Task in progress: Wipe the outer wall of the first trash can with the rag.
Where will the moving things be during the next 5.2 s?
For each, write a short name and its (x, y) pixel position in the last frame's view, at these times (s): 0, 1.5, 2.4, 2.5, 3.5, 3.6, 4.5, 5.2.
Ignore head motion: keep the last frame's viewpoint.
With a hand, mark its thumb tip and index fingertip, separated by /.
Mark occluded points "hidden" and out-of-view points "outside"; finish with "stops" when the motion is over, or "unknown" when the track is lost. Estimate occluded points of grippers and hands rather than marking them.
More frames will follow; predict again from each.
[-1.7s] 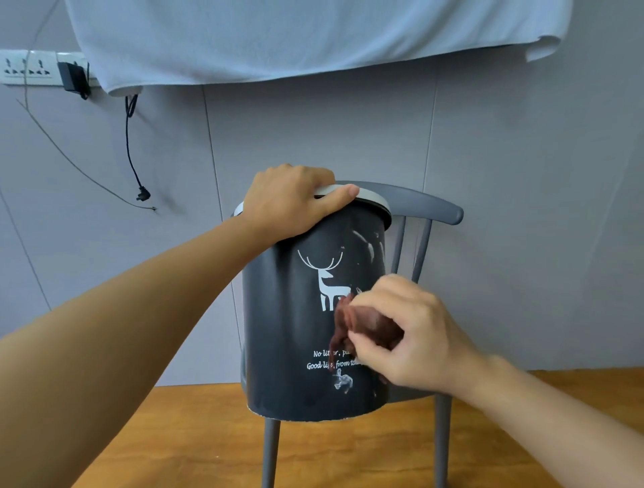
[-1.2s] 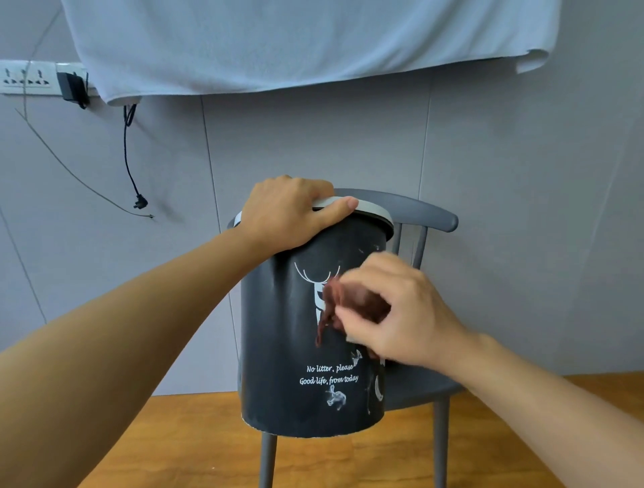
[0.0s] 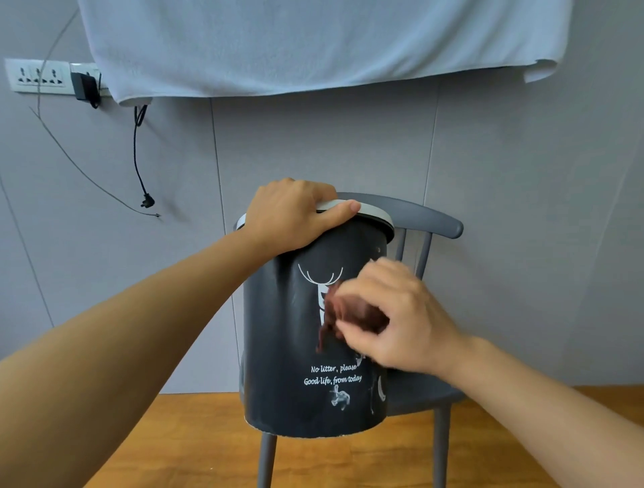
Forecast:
black trash can with deer print: (315, 321) (308, 302) (306, 302) (306, 302) (306, 300) (307, 301) (295, 305) (321, 315)
reddish-brown rag: (352, 311) (355, 359) (350, 375) (354, 415) (395, 339) (381, 345) (405, 351) (410, 308)
left hand: (352, 200)/(306, 213) (334, 193)/(290, 204) (331, 192)/(285, 205) (329, 192)/(286, 206) (332, 192)/(286, 202) (332, 193)/(287, 203) (332, 193)/(288, 205) (331, 197)/(311, 209)
right hand: (339, 316)/(339, 296) (339, 366)/(343, 346) (337, 391)/(337, 374) (336, 426)/(342, 419) (385, 336)/(383, 318) (368, 344)/(366, 321) (396, 344)/(393, 326) (413, 295)/(408, 282)

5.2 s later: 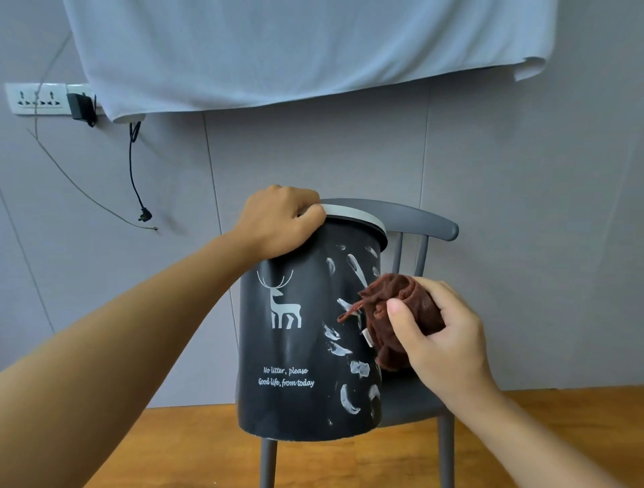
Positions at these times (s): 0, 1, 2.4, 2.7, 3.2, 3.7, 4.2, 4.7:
black trash can with deer print: (310, 324) (302, 334) (297, 334) (297, 335) (296, 329) (291, 325) (294, 325) (298, 321)
reddish-brown rag: (396, 315) (349, 254) (338, 266) (342, 262) (342, 311) (336, 314) (334, 306) (342, 316)
left hand: (316, 205)/(297, 218) (318, 204)/(286, 225) (308, 202)/(276, 224) (307, 203)/(274, 226) (318, 210)/(273, 225) (312, 209)/(259, 223) (319, 209)/(265, 222) (328, 208)/(274, 220)
right hand: (398, 302)/(395, 288) (338, 253)/(344, 234) (321, 270)/(329, 247) (328, 256)/(333, 241) (333, 316)/(333, 286) (323, 320)/(326, 288) (321, 305)/(324, 279) (328, 316)/(329, 291)

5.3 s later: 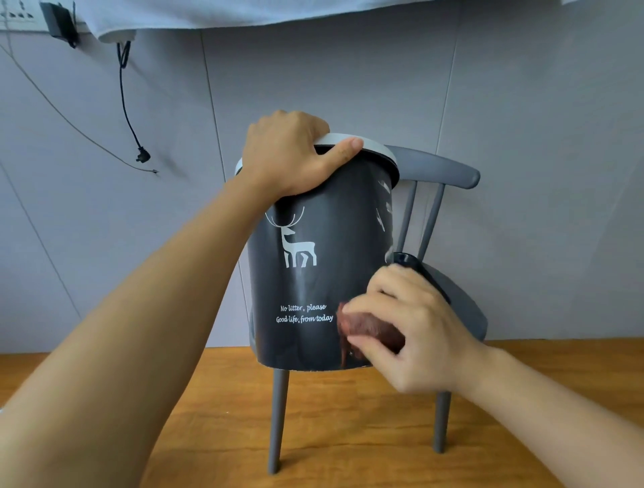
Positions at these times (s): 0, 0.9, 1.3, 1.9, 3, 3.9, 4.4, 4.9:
reddish-brown rag: (368, 330) (365, 293) (370, 336) (388, 221) (342, 218) (356, 270) (352, 366) (352, 384)
left hand: (355, 136)/(295, 147) (340, 134)/(281, 146) (348, 135)/(289, 146) (343, 134)/(284, 147) (341, 135)/(283, 153) (346, 136)/(288, 148) stops
right hand: (350, 331)/(350, 309) (352, 291)/(349, 267) (350, 332)/(348, 321) (382, 223)/(410, 177) (349, 223)/(348, 198) (340, 283)/(355, 247) (344, 375)/(348, 340) (344, 400)/(346, 361)

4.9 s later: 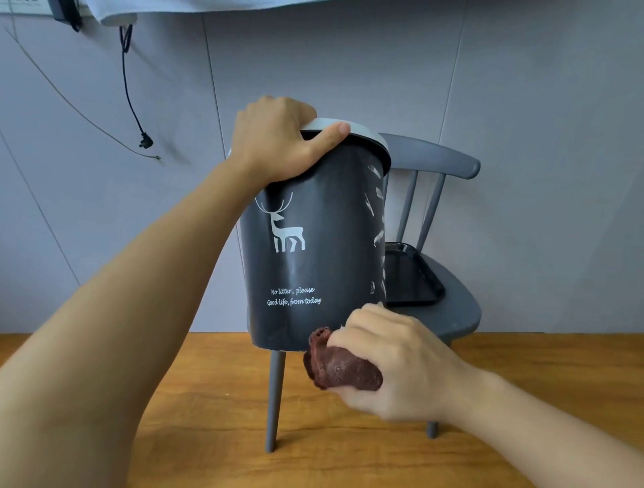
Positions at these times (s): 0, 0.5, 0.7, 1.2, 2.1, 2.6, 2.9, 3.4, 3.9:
black trash can with deer print: (313, 236) (309, 236) (309, 236) (306, 239) (317, 248) (321, 251) stops
reddish-brown rag: (340, 364) (370, 355) (380, 312) (431, 251) (419, 168) (361, 169) (356, 172) (360, 200) (371, 170)
left hand: (341, 122)/(283, 131) (335, 123)/(277, 133) (332, 122)/(274, 135) (309, 120)/(299, 128) (318, 116)/(277, 144) (317, 115)/(295, 138) (322, 112)/(298, 141) (318, 111)/(295, 142) (325, 114)/(302, 142)
right hand: (331, 379)/(335, 342) (357, 371)/(353, 338) (358, 327)/(364, 292) (414, 243)/(414, 231) (412, 142)/(407, 147) (341, 178)/(353, 144) (347, 175)/(355, 154) (347, 206)/(348, 191) (352, 175)/(354, 148)

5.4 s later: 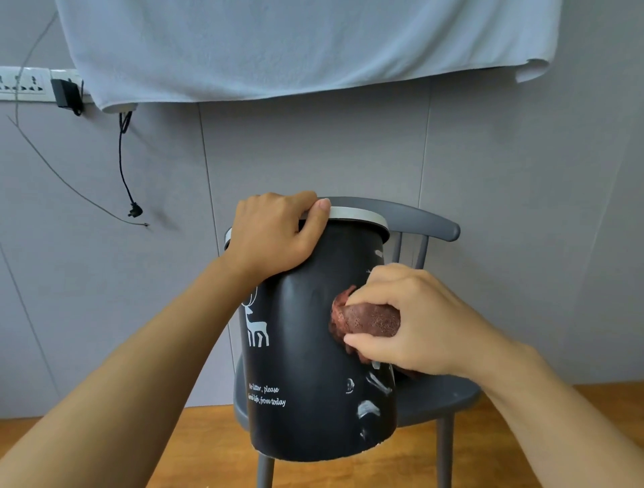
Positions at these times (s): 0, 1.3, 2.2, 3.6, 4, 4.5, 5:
black trash can with deer print: (315, 334) (304, 325) (301, 319) (302, 313) (303, 312) (301, 309) (296, 310)
reddish-brown rag: (363, 318) (357, 325) (371, 324) (373, 424) (378, 435) (405, 372) (397, 362)
left hand: (321, 200)/(297, 224) (315, 207)/(269, 223) (310, 204)/(265, 221) (311, 203)/(263, 219) (313, 203)/(265, 218) (308, 203)/(268, 220) (291, 199)/(283, 210)
right hand: (346, 336)/(342, 313) (336, 340)/(338, 307) (352, 328)/(356, 298) (349, 434)/(349, 422) (354, 445)/(355, 431) (383, 365)/(380, 359) (378, 356)/(374, 342)

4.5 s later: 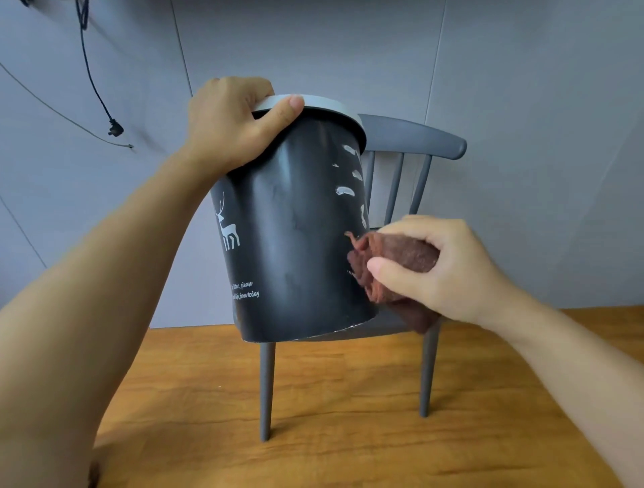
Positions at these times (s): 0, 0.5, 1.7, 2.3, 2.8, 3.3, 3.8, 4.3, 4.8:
black trash can with deer print: (292, 219) (287, 220) (291, 232) (319, 243) (313, 238) (323, 242) stops
reddish-brown rag: (392, 269) (386, 261) (397, 228) (436, 188) (434, 188) (406, 158) (390, 162) (377, 172) (376, 168)
left hand: (296, 96)/(253, 120) (276, 90)/(269, 109) (293, 88)/(264, 116) (312, 89)/(296, 115) (342, 98)/(283, 117) (340, 100)/(282, 125) (334, 100)/(278, 126) (326, 100)/(273, 130) (339, 99)/(283, 129)
right hand: (371, 263)/(368, 257) (366, 256)/(364, 243) (378, 217)/(378, 201) (428, 163)/(425, 166) (420, 163)/(418, 160) (388, 150)/(404, 138) (380, 164)/(384, 136) (362, 182)/(366, 152) (364, 176)/(359, 153)

